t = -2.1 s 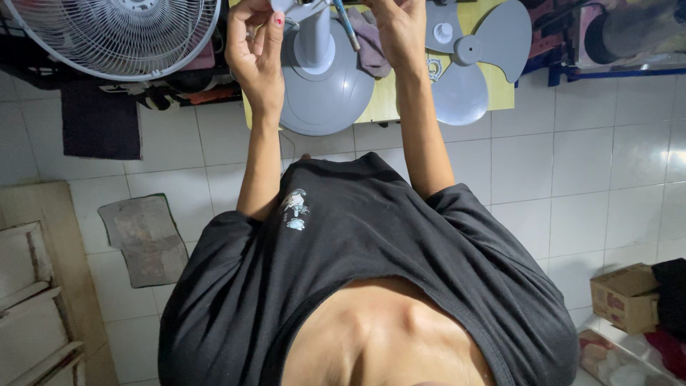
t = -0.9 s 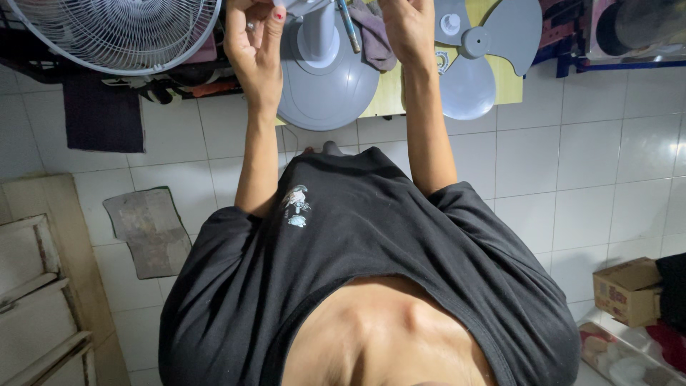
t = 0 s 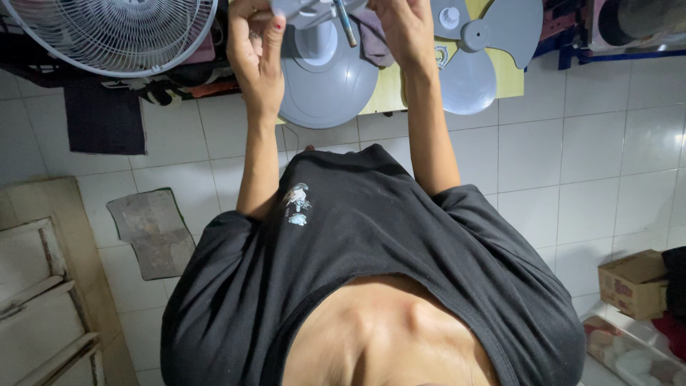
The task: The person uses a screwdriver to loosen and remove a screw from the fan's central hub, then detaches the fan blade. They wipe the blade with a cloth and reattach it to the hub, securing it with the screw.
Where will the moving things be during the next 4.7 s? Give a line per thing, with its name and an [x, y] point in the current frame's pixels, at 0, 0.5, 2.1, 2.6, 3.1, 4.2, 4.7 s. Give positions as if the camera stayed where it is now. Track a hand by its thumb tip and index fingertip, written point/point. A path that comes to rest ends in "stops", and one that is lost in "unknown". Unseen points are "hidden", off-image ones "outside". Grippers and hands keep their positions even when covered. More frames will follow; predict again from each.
round slotted plastic motor cover: [319, 7] [347, 78] [331, 103] [348, 87] [383, 88] [345, 88] [347, 94]
purple cloth: [373, 39] [373, 39] hidden hidden hidden [365, 99] [356, 99]
left hand: [281, 20]/[272, 6] [300, 87]/[290, 71] [301, 113]/[297, 86] [329, 91]/[319, 68] [350, 86]/[351, 63] [350, 96]/[343, 72] [350, 105]/[343, 77]
right hand: outside [397, 70]/[399, 56] unknown

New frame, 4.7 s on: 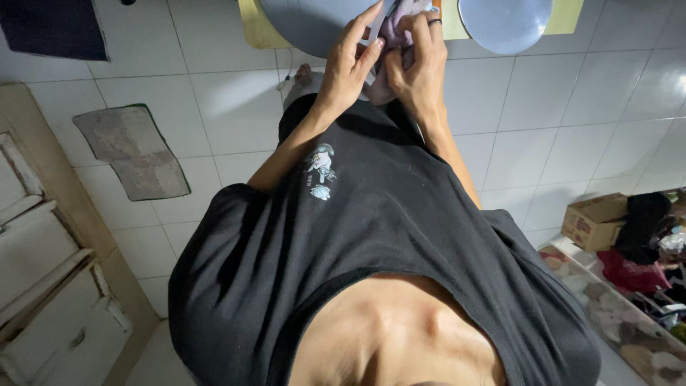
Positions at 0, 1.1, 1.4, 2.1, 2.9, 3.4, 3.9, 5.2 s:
round slotted plastic motor cover: [379, 27] [377, 34] [378, 56] [383, 67] [367, 36] outside hidden hidden
purple cloth: [399, 41] [405, 35] [411, 43] [411, 42] [452, 72] [416, 90] [412, 96] [417, 88]
left hand: [382, 42]/[379, 2] [370, 37]/[362, 4] [367, 57]/[361, 28] [375, 68]/[366, 41] [341, 42]/[331, 15] outside unknown
right hand: [400, 49]/[404, 27] [410, 64]/[403, 38] [410, 69]/[406, 45] [412, 70]/[410, 45] [462, 74]/[460, 56] [430, 96]/[429, 77] [423, 103]/[422, 86] [425, 93]/[423, 79]

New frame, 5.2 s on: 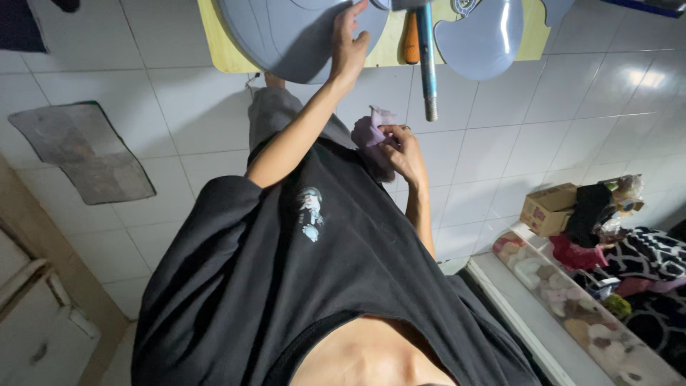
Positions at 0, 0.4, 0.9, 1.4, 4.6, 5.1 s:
purple cloth: [374, 139] [375, 144] [384, 154] [373, 152] hidden [423, 54]
grey fan stand with round base and motor: [295, 21] [295, 21] [295, 21] [295, 21] [199, 84] [193, 128]
left hand: [364, 33]/[364, 2] [345, 61]/[344, 27] [333, 48]/[328, 10] [333, 45]/[326, 8] [219, 91]/[183, 49] [212, 153]/[189, 111]

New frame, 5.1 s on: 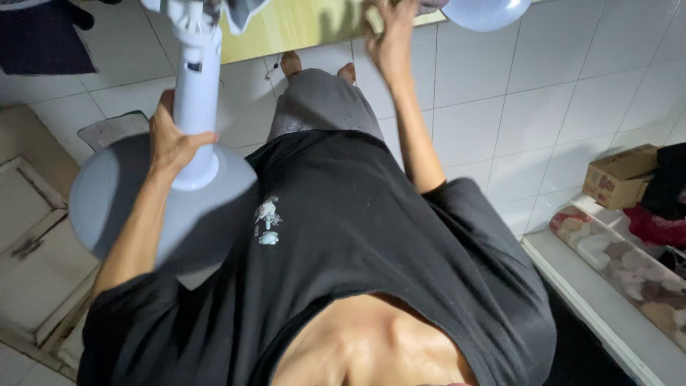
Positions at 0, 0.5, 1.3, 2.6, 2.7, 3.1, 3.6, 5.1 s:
grey fan stand with round base and motor: [195, 113] [197, 121] [221, 140] [224, 142] [222, 143] [215, 142] [219, 147] [198, 157]
left hand: [215, 134]/[187, 96] [211, 143]/[191, 112] [230, 160]/[206, 129] [232, 167]/[206, 137] [233, 166]/[200, 131] [225, 162]/[201, 132] [227, 170]/[202, 142] [213, 179]/[187, 157]
right hand: [372, 30]/[378, 5] [300, 86]/[295, 72] [303, 95]/[299, 84] [307, 98]/[305, 88] [306, 98]/[305, 88] [310, 96]/[307, 85] [309, 96]/[306, 83] [319, 95]/[318, 84]

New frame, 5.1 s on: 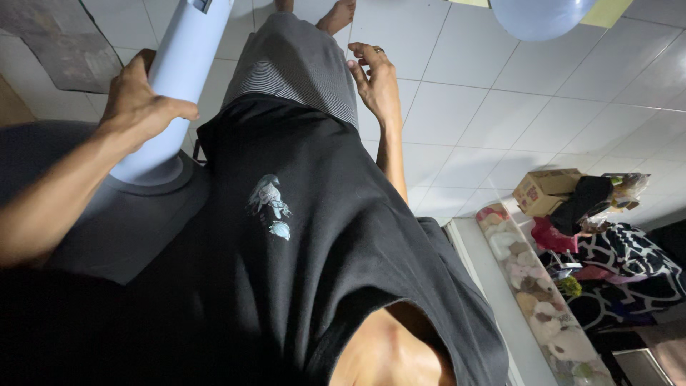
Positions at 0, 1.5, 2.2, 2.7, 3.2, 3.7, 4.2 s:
grey fan stand with round base and motor: [177, 80] [174, 75] [189, 78] [192, 87] [194, 83] stops
left hand: [192, 117]/[161, 73] [183, 108]/[165, 53] [196, 101]/[173, 52] [201, 111]/[177, 63] [204, 108]/[181, 59] stops
right hand: [347, 62]/[351, 47] [347, 38]/[348, 27] [324, 34]/[319, 29] [329, 30]/[327, 19] [331, 30]/[329, 17] [361, 43]/[361, 30] [374, 45]/[376, 34]

